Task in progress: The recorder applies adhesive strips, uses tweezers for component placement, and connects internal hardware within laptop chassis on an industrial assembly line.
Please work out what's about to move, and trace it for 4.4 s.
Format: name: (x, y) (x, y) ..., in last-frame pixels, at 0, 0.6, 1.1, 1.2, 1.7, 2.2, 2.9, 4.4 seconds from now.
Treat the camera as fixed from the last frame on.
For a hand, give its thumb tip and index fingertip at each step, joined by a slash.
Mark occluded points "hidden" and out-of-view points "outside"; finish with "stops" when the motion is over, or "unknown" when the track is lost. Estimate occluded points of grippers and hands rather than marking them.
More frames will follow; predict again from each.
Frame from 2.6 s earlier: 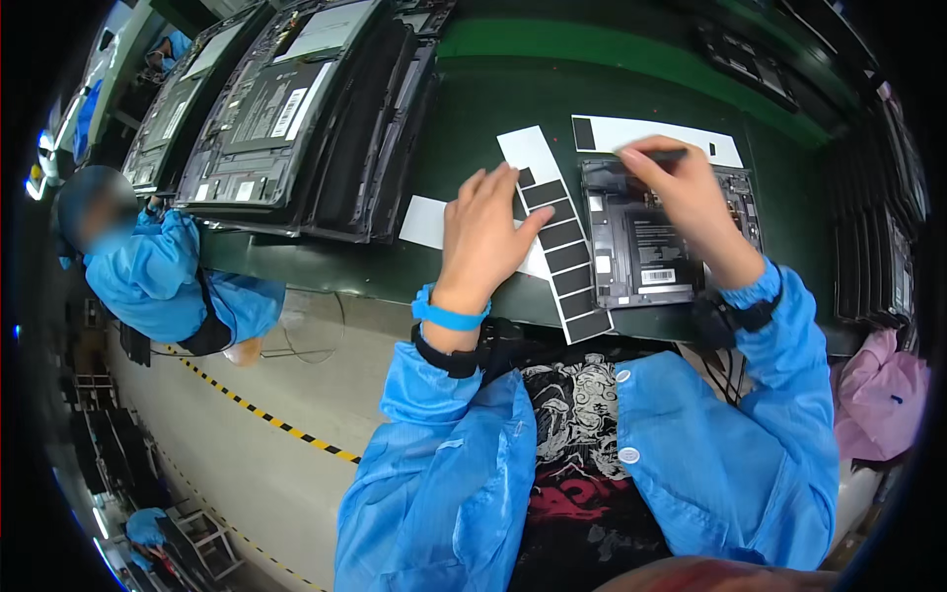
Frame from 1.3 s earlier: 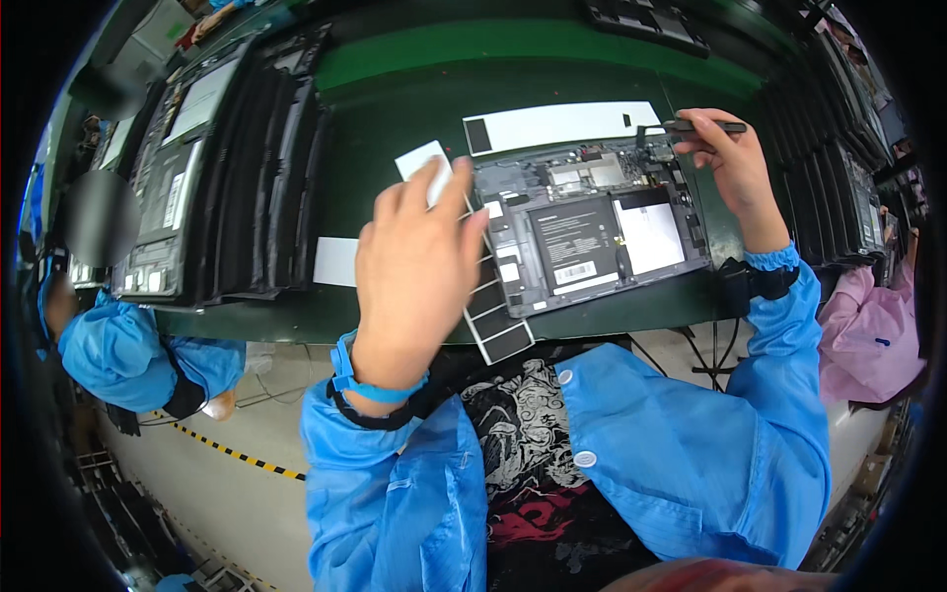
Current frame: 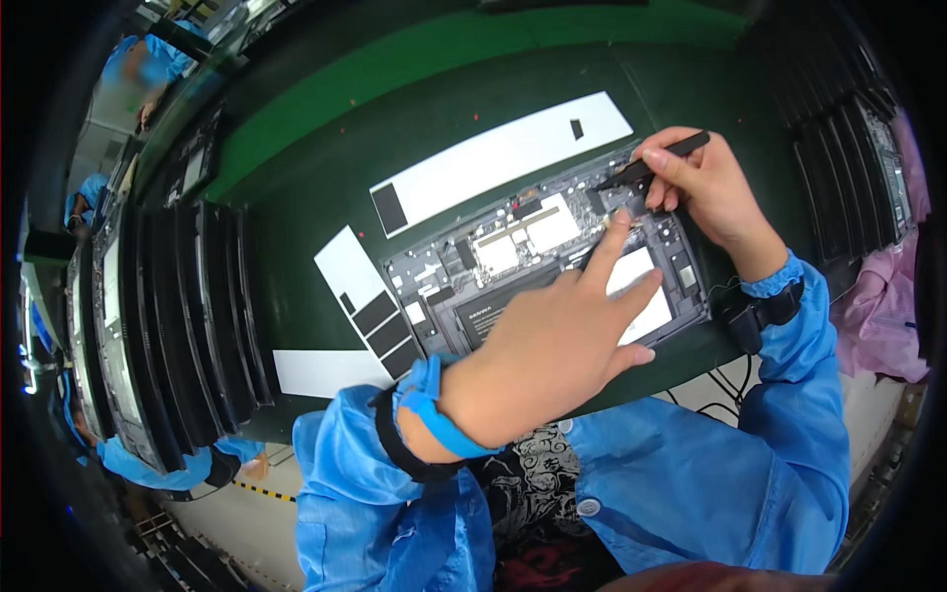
black tweezers: (654, 161) (713, 124) hidden hidden hidden hidden hidden (626, 141)
open laptop chassis: (545, 274) (545, 274) (549, 282) (513, 247) (284, 90) (210, 153) stops
open laptop chassis: outside outside outside outside outside outside outside (554, 299)
white sheet with a row of black adhesive pads: (373, 318) (373, 318) (373, 318) (373, 318) (425, 327) (411, 325) (402, 346) (402, 346)
left hand: (645, 355)/(653, 276) (637, 350)/(635, 243) (519, 420)/(484, 352) (498, 414)/(460, 338) (456, 361)/(425, 314) (420, 362)/(405, 319) (394, 404)/(367, 375) outside
right hand: (647, 152)/(634, 154) (686, 102)/(659, 97) (698, 210)/(699, 161) (704, 157)/(699, 107) (391, 17)/(398, 2) outside outside (628, 109)/(582, 124)

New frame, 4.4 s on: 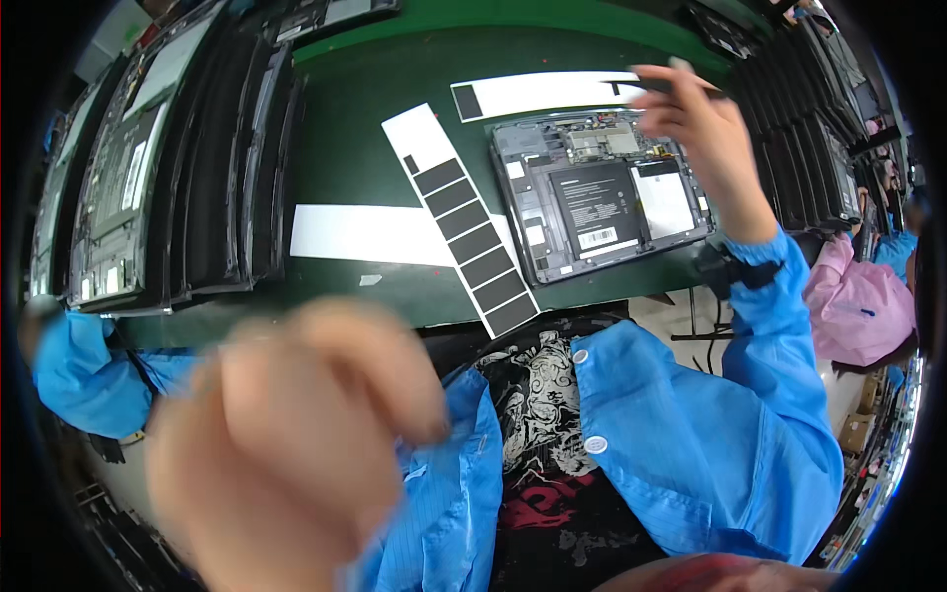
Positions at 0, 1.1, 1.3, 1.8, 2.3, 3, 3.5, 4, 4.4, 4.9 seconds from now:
black tweezers: (669, 86) (524, 60) (518, 65) (504, 62) (687, 72) (660, 116) (661, 124) (660, 124) (669, 114) (669, 110)
left hand: outside/(310, 583) (480, 134)/(472, 103) (474, 135)/(471, 105) (448, 144)/(450, 112) (467, 91)/(462, 78) (602, 128)/(581, 134) (595, 127)/(576, 139) (605, 128)/(578, 138) (597, 129)/(569, 143) (469, 245)/(439, 186)
right hand: (679, 64)/(637, 74) (499, 55)/(499, 67) (495, 64)/(497, 72) (486, 60)/(483, 67) (664, 60)/(656, 68) (654, 105)/(641, 108) (651, 113)/(642, 115) (646, 116)/(636, 116) (648, 112)/(639, 114) (674, 102)/(656, 100)

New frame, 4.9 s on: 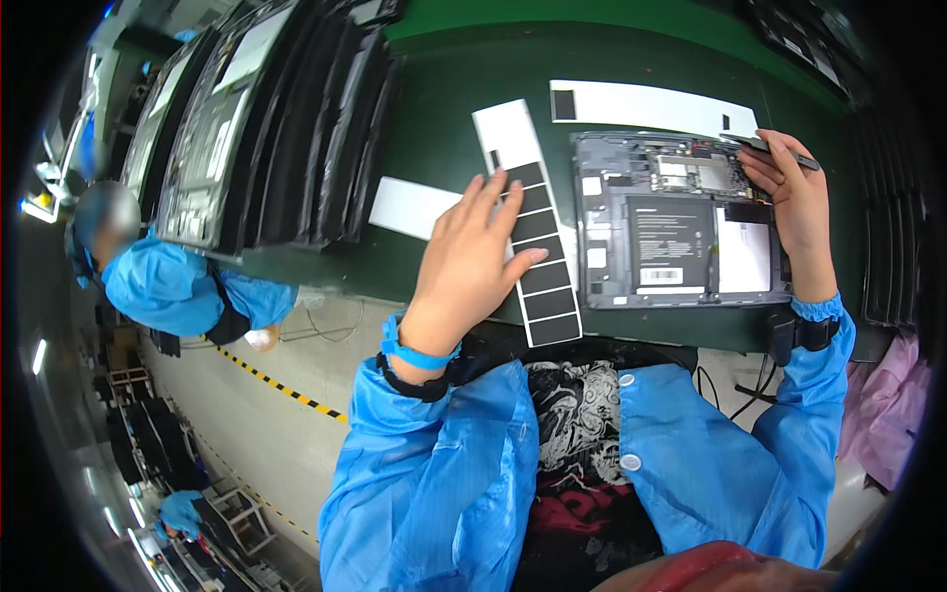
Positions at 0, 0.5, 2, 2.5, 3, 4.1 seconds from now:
black tweezers: (769, 149) (550, 117) (715, 154) (714, 152) (721, 164) (590, 141)
small black adhesive piece: (496, 158) (496, 158) (652, 160) (653, 153) (648, 161) (648, 161)
left hand: (536, 250)/(516, 186) (537, 219)/(497, 143) (632, 264)/(654, 221) (658, 272)/(664, 207) (617, 277)/(618, 205) (562, 241)/(528, 175)
right hand: (776, 141)/(758, 135) (531, 121)/(538, 121) (712, 146)/(697, 142) (708, 144)/(691, 140) (703, 150)/(691, 146) (564, 138)/(575, 141)

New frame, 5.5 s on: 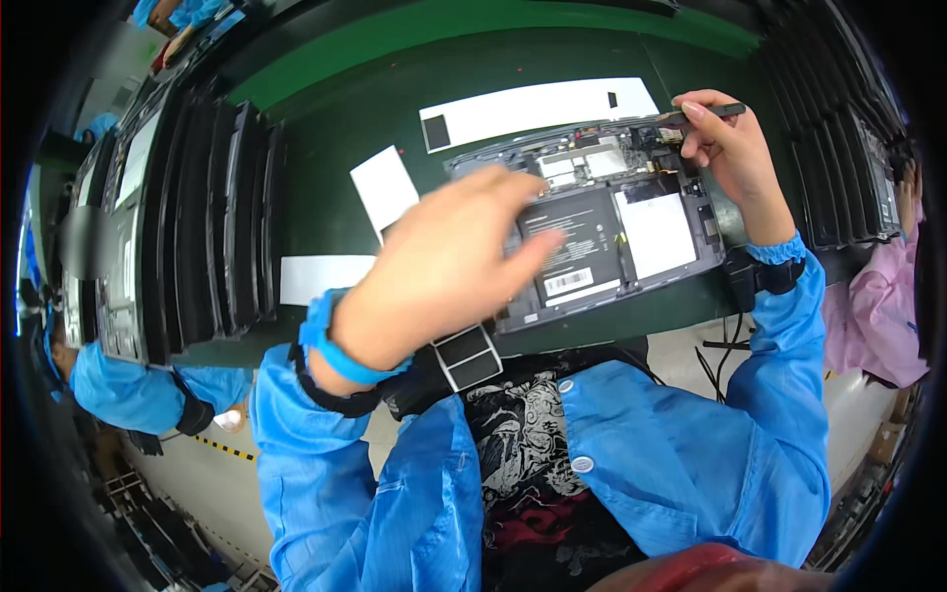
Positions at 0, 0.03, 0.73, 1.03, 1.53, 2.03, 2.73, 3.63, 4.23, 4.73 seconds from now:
black tweezers: (695, 114) (693, 114) (685, 126) (685, 122) (682, 123) (743, 105) hidden hidden hidden hidden
open laptop chassis: (590, 222) (590, 222) (590, 222) (590, 222) (590, 222) (590, 222) (486, 71) (266, 61) stops
open laptop chassis: outside outside outside outside outside outside outside outside outside (565, 198)
white sheet with a row of black adhesive pads: (425, 269) (425, 269) (425, 269) (425, 269) (425, 269) (425, 269) (425, 269) (433, 261) (422, 252) (404, 229)
small black adhesive piece: (638, 138) (634, 138) (639, 162) (639, 156) (633, 151) hidden hidden hidden hidden hidden
left hand: (546, 243)/(530, 192) (567, 244)/(557, 190) (635, 277)/(644, 236) (635, 279)/(642, 238) (643, 269)/(652, 206) (668, 261)/(649, 163) (440, 280)/(394, 196) (477, 311)/(440, 250) (456, 298)/(422, 235) (409, 215)/(401, 179)
right hand: (687, 99)/(671, 96) (686, 102)/(671, 99) (683, 113)/(675, 117) (682, 111)/(679, 118) (678, 114)/(675, 119) (725, 86)/(695, 85) (681, 51)/(674, 23) outside outside (698, 186)/(700, 148)

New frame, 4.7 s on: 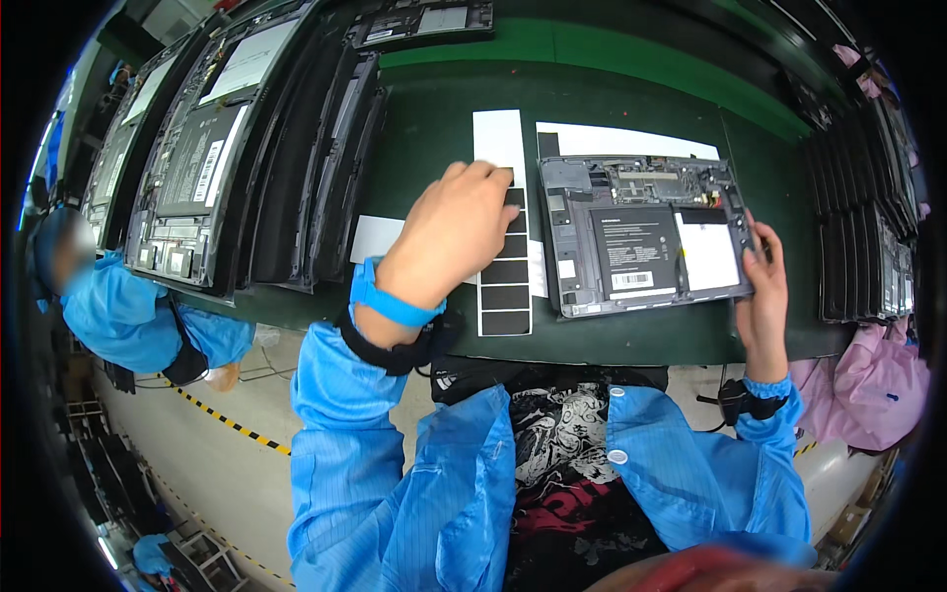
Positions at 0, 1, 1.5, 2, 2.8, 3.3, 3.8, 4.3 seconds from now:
black tweezers: hidden (598, 112) (605, 112) (715, 159) (702, 167) (700, 170) (697, 171) (708, 162)
small black adhesive piece: hidden hidden (549, 130) (659, 166) (644, 172) (646, 170) (645, 170) hidden
left hand: (508, 212)/(505, 177) (562, 175)/(551, 141) (566, 169)/(554, 144) (573, 151)/(550, 151) (637, 170)/(612, 175) (640, 171)/(609, 173) (641, 173)/(608, 172) (648, 176)/(607, 172)
right hand: (747, 249)/(754, 218) (582, 103)/(581, 113) (590, 106)/(586, 105) (709, 148)/(699, 149) (692, 160)/(683, 160) (688, 161)/(680, 163) (688, 161)/(679, 163) (706, 151)/(692, 150)

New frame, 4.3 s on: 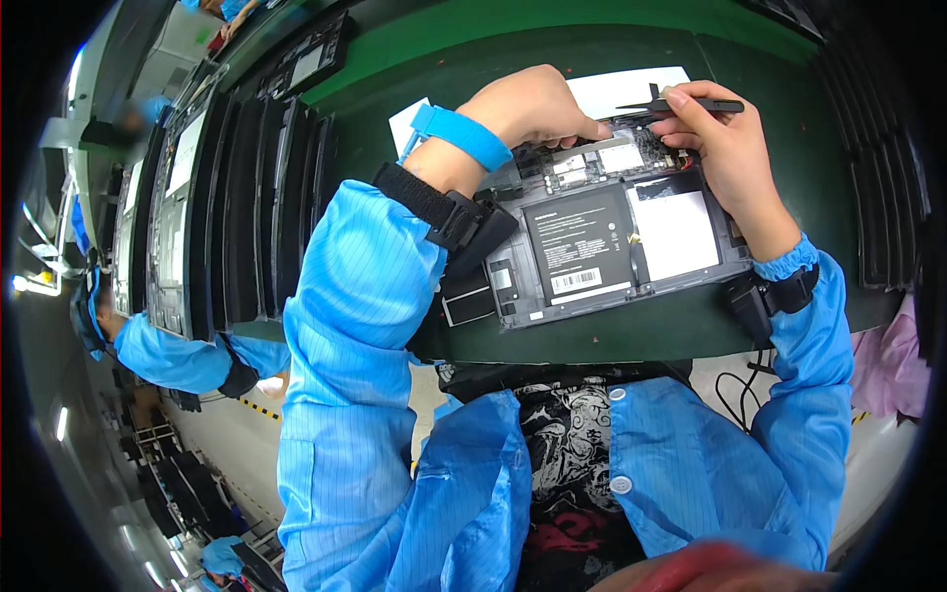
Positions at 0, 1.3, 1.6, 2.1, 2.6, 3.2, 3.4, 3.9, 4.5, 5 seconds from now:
black tweezers: (682, 105) (644, 106) (461, 135) (464, 126) (463, 132) (623, 124) (614, 126) (614, 127) (599, 118) (461, 131)
white sheet with a row of black adhesive pads: (441, 215) (447, 223) (452, 224) (452, 226) (452, 226) (429, 234) (429, 234) (429, 234) (429, 234) (449, 225)
small black adhesive piece: hidden hidden hidden (435, 179) (424, 180) (558, 165) (552, 164) (553, 155) hidden hidden
left hand: (612, 138)/(559, 145) (460, 262)/(428, 209) (467, 234)/(426, 179) (470, 239)/(428, 180) (469, 239)/(428, 179) (546, 286)/(559, 230) (544, 288)/(558, 230) (572, 281)/(570, 201) (546, 244)/(532, 181) (464, 237)/(420, 180)
right hand: (673, 93)/(661, 95) (628, 97)/(619, 102) (445, 137)/(454, 132) (443, 126)/(454, 129) (443, 133)/(442, 129) (614, 113)/(602, 116) (605, 118)/(592, 121) (607, 115)/(596, 115) (582, 100)/(576, 109) (442, 135)/(456, 133)

